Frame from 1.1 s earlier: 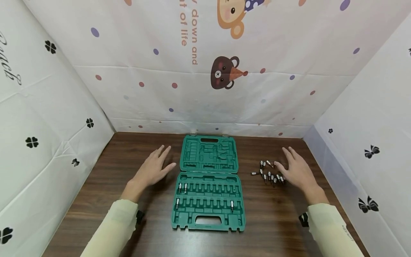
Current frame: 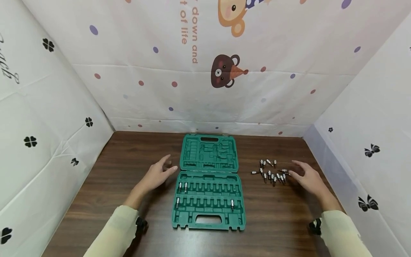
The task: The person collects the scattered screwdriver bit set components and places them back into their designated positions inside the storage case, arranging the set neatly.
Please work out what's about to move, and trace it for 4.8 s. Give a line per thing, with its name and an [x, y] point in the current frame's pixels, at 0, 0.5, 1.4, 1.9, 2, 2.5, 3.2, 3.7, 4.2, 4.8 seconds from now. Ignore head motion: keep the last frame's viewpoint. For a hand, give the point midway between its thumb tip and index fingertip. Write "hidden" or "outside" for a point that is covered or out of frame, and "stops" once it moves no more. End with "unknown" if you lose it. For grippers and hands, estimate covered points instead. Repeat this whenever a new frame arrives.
silver socket bit with dark tip: [290, 174] [290, 174] [290, 174] [291, 175] [291, 175] [292, 174] [286, 169] [278, 166] [266, 167] [251, 166]
left hand: [174, 162] [176, 168] [180, 175] stops
right hand: [294, 167] [291, 175] [294, 177] [295, 178] [295, 177] [296, 175] [289, 169] [282, 167] [269, 167] [253, 167]

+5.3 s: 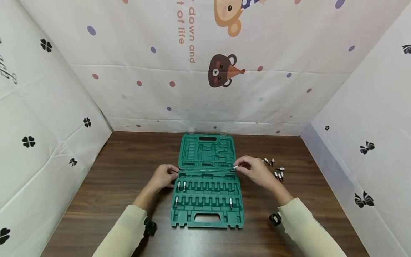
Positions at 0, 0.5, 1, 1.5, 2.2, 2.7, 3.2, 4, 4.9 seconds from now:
silver socket bit with dark tip: [235, 168] [221, 174] [208, 182] [196, 190] [188, 197] [184, 200] stops
right hand: [237, 169] [222, 175] [209, 183] [196, 191] [186, 199] [184, 202] stops

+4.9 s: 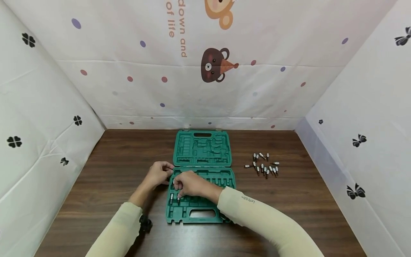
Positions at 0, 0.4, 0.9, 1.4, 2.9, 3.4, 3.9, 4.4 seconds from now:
right hand: [177, 197] [177, 196] [176, 195] [177, 195] [222, 173] [247, 164] [266, 161] [278, 165]

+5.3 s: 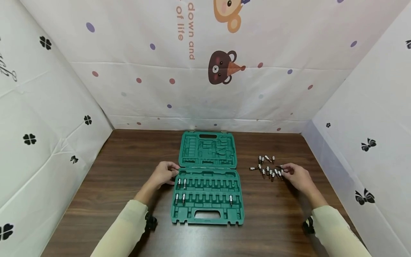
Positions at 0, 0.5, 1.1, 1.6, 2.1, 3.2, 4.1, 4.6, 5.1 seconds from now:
silver socket bit with dark tip: [282, 172] [282, 172] [282, 171] [285, 169] [277, 167] [251, 167] [226, 173] [213, 177] [198, 187]
right hand: [285, 172] [285, 174] [286, 173] [288, 171] [279, 167] [253, 166] [227, 173] [214, 176] [199, 188]

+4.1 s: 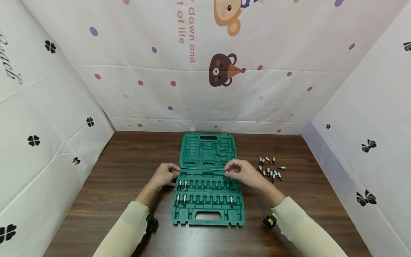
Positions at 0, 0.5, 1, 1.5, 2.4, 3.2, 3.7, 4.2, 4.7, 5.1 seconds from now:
silver socket bit with dark tip: [226, 173] [214, 177] [199, 188] [194, 194] [191, 199] stops
right hand: [227, 173] [214, 177] [199, 189] [193, 196] [190, 202] [189, 199] stops

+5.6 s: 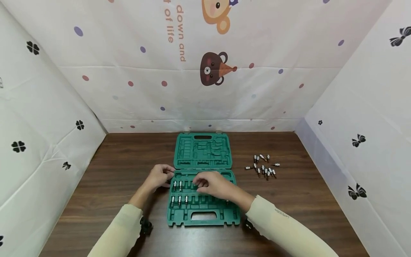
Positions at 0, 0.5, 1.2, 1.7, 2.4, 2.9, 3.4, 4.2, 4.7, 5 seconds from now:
silver socket bit with dark tip: [274, 172] [274, 172] [274, 172] [274, 172] [274, 172] [273, 172] [273, 173] [274, 172] [269, 169] [262, 169]
right hand: [195, 189] [214, 182] [241, 172] [260, 169] [274, 171] [275, 172] [276, 175] [278, 175] [273, 171] [265, 170]

